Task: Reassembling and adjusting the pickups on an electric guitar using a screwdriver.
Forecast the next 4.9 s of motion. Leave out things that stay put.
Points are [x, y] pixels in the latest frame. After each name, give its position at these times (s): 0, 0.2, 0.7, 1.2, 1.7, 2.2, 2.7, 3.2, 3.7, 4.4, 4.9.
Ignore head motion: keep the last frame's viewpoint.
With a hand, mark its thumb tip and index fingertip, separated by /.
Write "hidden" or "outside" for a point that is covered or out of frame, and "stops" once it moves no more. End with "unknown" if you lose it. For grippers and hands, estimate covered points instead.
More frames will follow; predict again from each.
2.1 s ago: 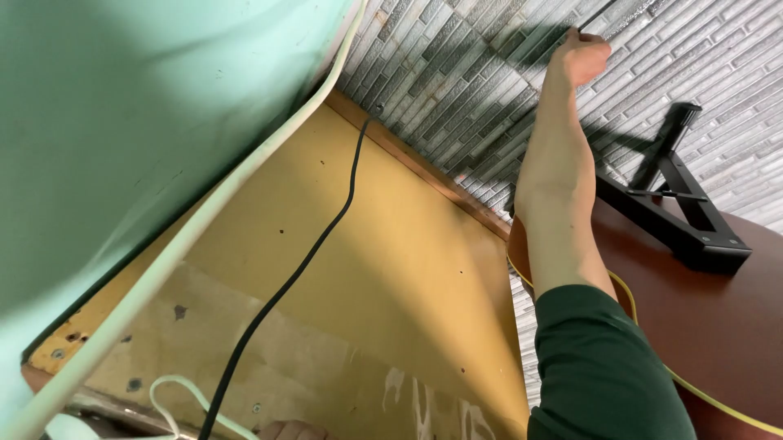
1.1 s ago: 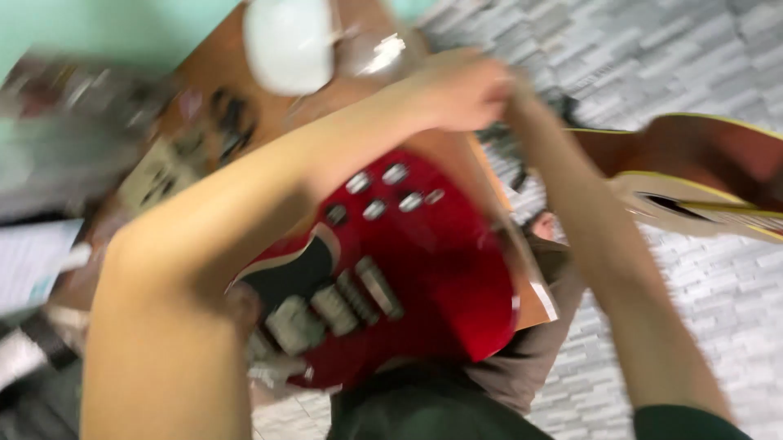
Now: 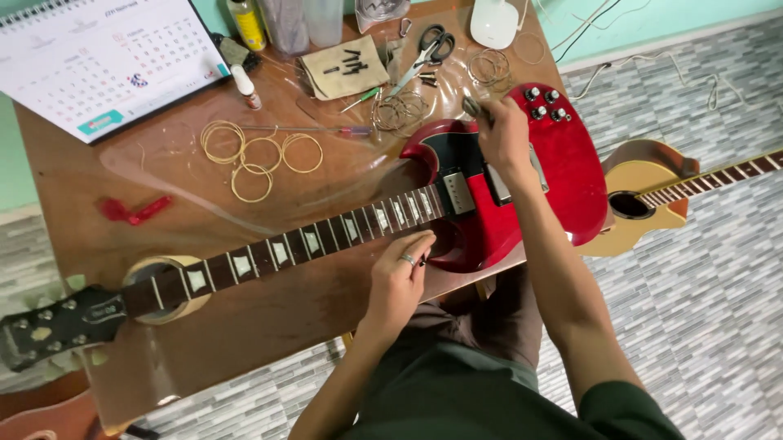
crumpled grey cloth: [472, 109] [439, 109] [365, 179] stops
left hand: [425, 249]/[436, 237] [432, 259]/[438, 257] [456, 231]/[456, 231] [475, 194]/[478, 177] [478, 191]/[479, 176] [483, 199]/[492, 178] [487, 198]/[491, 179] [488, 197]/[491, 183] [381, 208]/[379, 191] [86, 176]/[78, 175] [99, 180]/[84, 181]
right hand: [479, 115]/[477, 107] [443, 119]/[436, 107] [459, 247]/[457, 234] [506, 216]/[505, 210] [510, 213]/[506, 209] [503, 208]/[500, 205] [508, 210]/[502, 203] [500, 210]/[499, 204] [495, 212]/[496, 205] [511, 199]/[513, 201] [511, 206]/[511, 206]

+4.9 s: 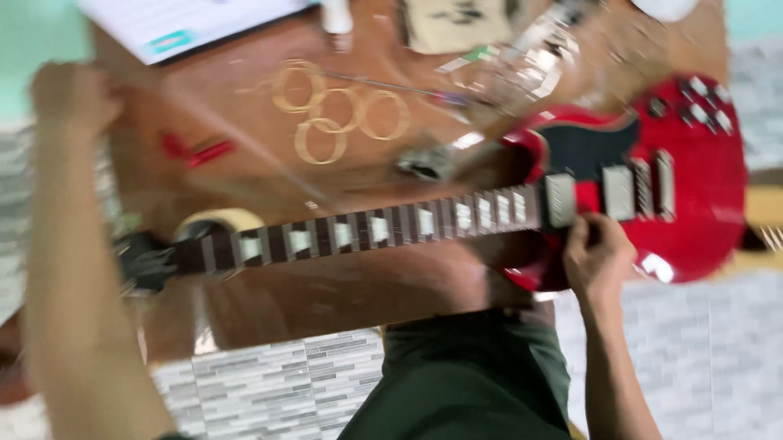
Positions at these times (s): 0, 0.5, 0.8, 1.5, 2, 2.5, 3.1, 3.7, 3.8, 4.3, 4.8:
tiny dark screw: hidden hidden [621, 249] [611, 222] [612, 219] hidden hidden hidden hidden [613, 225] [646, 228]
left hand: [116, 93]/[99, 90] [459, 226]/[463, 232] [622, 247]/[630, 250] [576, 227]/[599, 186] [584, 219]/[588, 196] [574, 224]/[610, 162] [575, 223]/[622, 156] [573, 223]/[612, 154] [571, 223]/[607, 154] [630, 215]/[634, 192] [655, 229]/[663, 217]
right hand: [583, 222]/[581, 221] [611, 227]/[605, 223] [611, 260]/[610, 254] [614, 221]/[616, 222] [616, 220]/[618, 215] [605, 221]/[607, 217] [632, 227]/[620, 226] [612, 227]/[605, 222] [614, 228]/[605, 225] [618, 226]/[610, 225] [643, 235]/[626, 229]

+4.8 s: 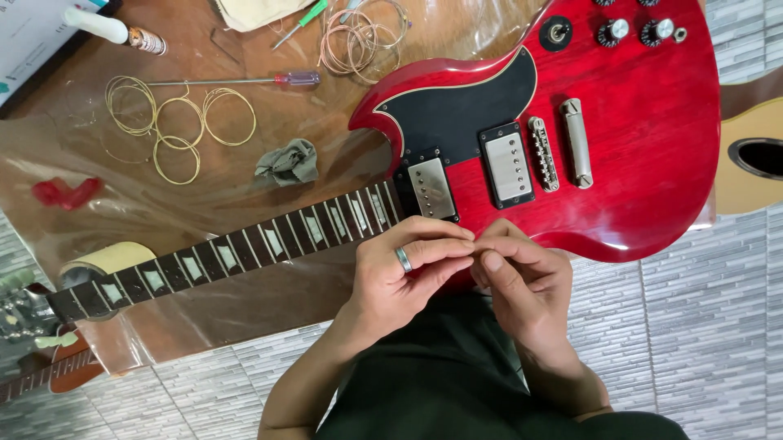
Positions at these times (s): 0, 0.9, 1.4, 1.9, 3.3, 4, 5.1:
tiny dark screw: [476, 251] [463, 206] [449, 221] [431, 148] [440, 145] [439, 135] [438, 147]
left hand: [473, 258]/[476, 246] [434, 195]/[437, 190] [443, 212]/[441, 223] [443, 215]/[441, 215] [430, 213]/[431, 215] stops
right hand: [485, 253]/[468, 246] [470, 212]/[465, 204] [453, 237]/[453, 230] [440, 146]/[433, 147] [444, 147]/[448, 142] [445, 131]/[443, 128] [449, 145]/[446, 150]

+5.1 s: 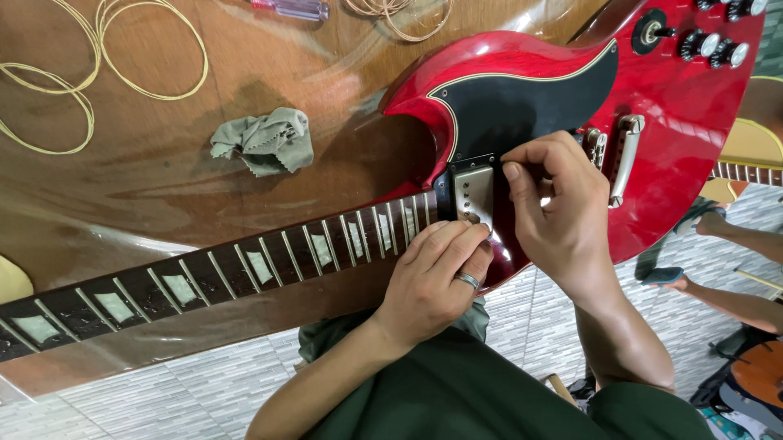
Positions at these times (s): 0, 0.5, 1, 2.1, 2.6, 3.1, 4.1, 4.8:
left hand: [483, 243]/[486, 245] [486, 247]/[482, 243] [481, 250]/[481, 246] [487, 239]/[490, 244] [491, 242]/[492, 244] [494, 225]/[518, 208] [485, 198]/[506, 168] [492, 179]/[493, 180]
right hand: [515, 162]/[510, 167] [503, 165]/[504, 164] [498, 167]/[517, 170] [506, 155]/[508, 144] [504, 150]/[496, 142] [506, 254]/[504, 227] [507, 261]/[501, 223] [496, 254]/[477, 234]

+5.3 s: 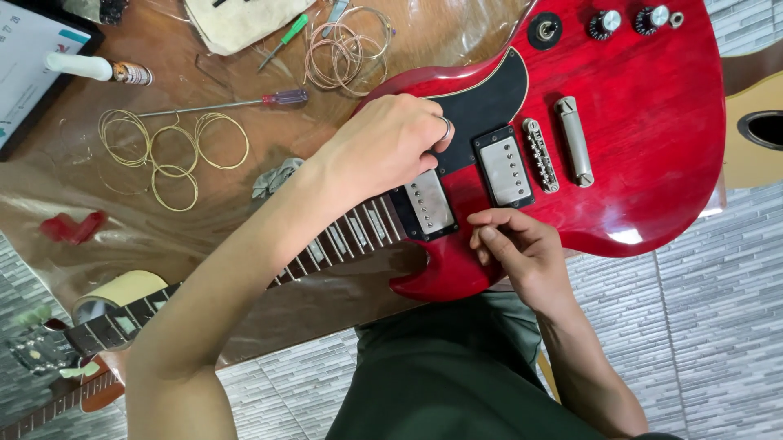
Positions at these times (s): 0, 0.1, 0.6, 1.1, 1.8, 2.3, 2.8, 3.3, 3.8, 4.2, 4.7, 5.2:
small green-handled screwdriver: [285, 40] [285, 40] [285, 40] [272, 28] [493, 256] [480, 198] [438, 159] [430, 147] [424, 137] [421, 145] [414, 147] [409, 125]
left hand: [430, 160]/[429, 152] [430, 162]/[430, 153] [383, 75]/[385, 75] [256, 46]/[254, 43] [441, 236]/[435, 217] [441, 223]/[430, 199] [433, 220]/[427, 208] [431, 220]/[427, 209] [444, 196]/[423, 175] [451, 192]/[420, 170] [449, 190]/[424, 174] [442, 185]/[399, 156]
right hand: [484, 230]/[471, 219] [484, 230]/[472, 218] [472, 253]/[469, 235] [488, 241]/[495, 244] [493, 260]/[502, 260] [487, 198]/[493, 199] [470, 148]/[486, 173] [464, 156]/[456, 166] [417, 117]/[420, 121] [418, 128]/[419, 130] [395, 126]/[412, 128] [406, 129]/[407, 117]

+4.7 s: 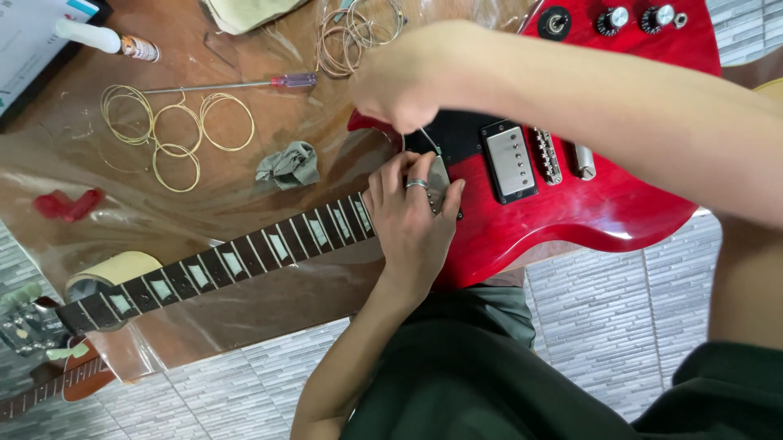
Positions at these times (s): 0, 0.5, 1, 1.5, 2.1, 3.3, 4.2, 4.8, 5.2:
small green-handled screwdriver: [423, 131] [422, 106] [362, 160] [363, 197] [320, 211] [364, 253] [424, 267] [437, 261] [430, 261]
tiny dark screw: [439, 148] [439, 148] [439, 148] [439, 148] hidden [435, 215] [459, 150] stops
left hand: [455, 177]/[432, 158] [450, 169]/[409, 137] [371, 176]/[392, 171] [401, 176]/[382, 208] [353, 210]/[345, 239] [420, 217]/[378, 262] [448, 226]/[419, 264] [421, 225]/[429, 238] [436, 224]/[419, 245]
right hand: [404, 110]/[420, 114] [417, 112]/[419, 99] [473, 84]/[498, 119] [492, 149]/[492, 152] [414, 198]/[413, 200] [435, 216]/[432, 219] [460, 146]/[452, 144] [446, 147]/[449, 147] [443, 149]/[459, 152]

